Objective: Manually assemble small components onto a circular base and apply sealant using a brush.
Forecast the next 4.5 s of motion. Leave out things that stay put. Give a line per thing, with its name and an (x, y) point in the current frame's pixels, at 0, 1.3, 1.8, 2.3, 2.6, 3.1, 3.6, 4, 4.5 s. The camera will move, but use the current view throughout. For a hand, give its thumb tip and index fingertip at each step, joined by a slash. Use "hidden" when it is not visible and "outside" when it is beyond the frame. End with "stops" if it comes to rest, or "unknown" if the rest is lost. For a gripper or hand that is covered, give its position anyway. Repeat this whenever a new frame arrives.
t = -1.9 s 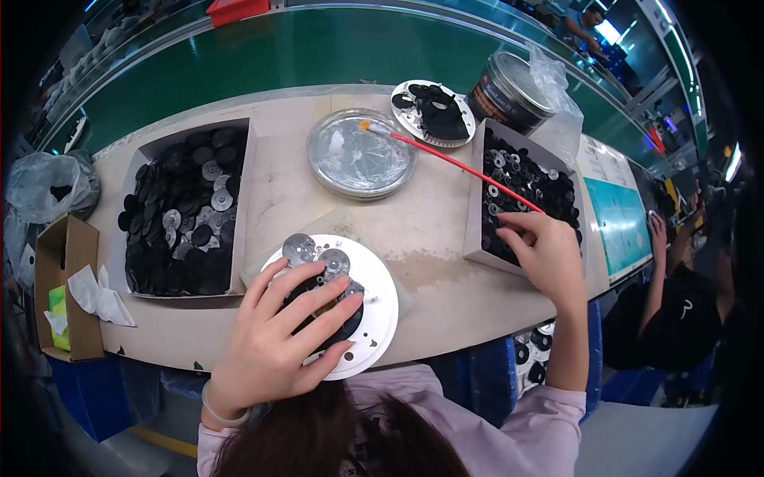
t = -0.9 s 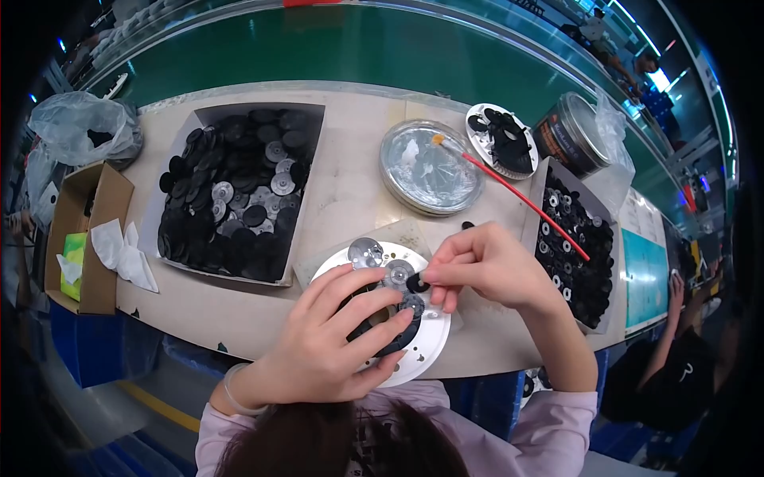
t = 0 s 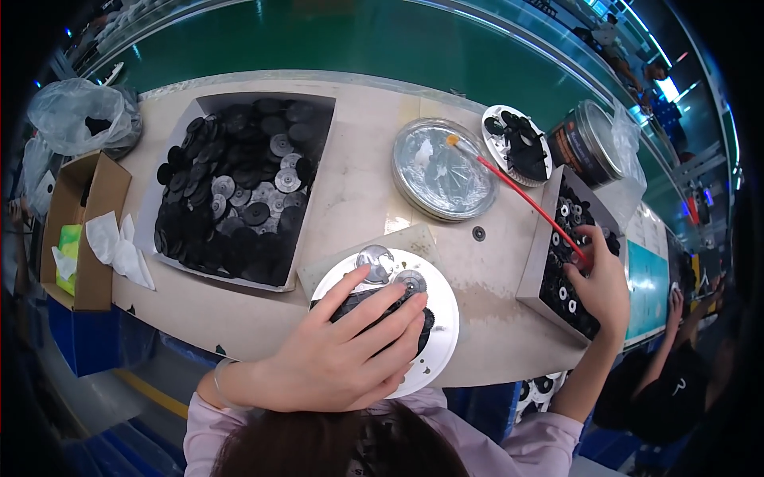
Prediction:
red-handled brush: (523, 196) (575, 168) (556, 199) (540, 357) (563, 367) (539, 360) (541, 376) (582, 339) (569, 289)
right hand: (574, 264)/(584, 232) (532, 154)/(520, 165) (602, 177)/(580, 188) (570, 394)/(561, 360) (588, 405)/(576, 374) (558, 404)/(549, 373) (557, 420)/(548, 385) (620, 370)/(596, 345) (600, 272)/(572, 282)

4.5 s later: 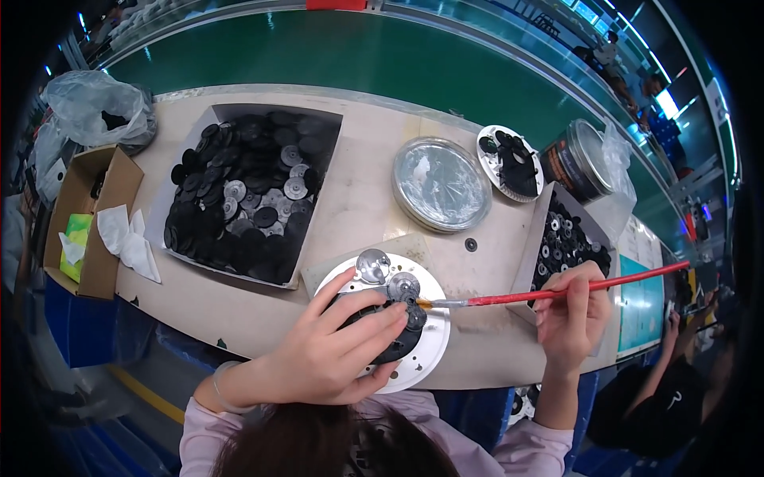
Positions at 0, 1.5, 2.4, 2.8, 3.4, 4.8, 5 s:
white circular base with black mechanism: (381, 322) (332, 36) (267, 40) stops
red-handled brush: (555, 293) (524, 199) (508, 218) stops
white circular base with black mechanism: hidden hidden (500, 403) (509, 399) (489, 348) (393, 331) (389, 327)
left hand: (390, 363)/(400, 323) (384, 21)/(354, 19) (292, 22)/outside (220, 54)/(223, 30) (454, 392)/(502, 328) (405, 356)/(407, 280) (413, 359)/(407, 280)
right hand: (584, 275)/(558, 286) (590, 265)/(581, 268) (509, 411)/(516, 416) (520, 401)/(523, 409) (529, 361)/(535, 300) (287, 217)/(281, 197) (281, 220)/(285, 200)

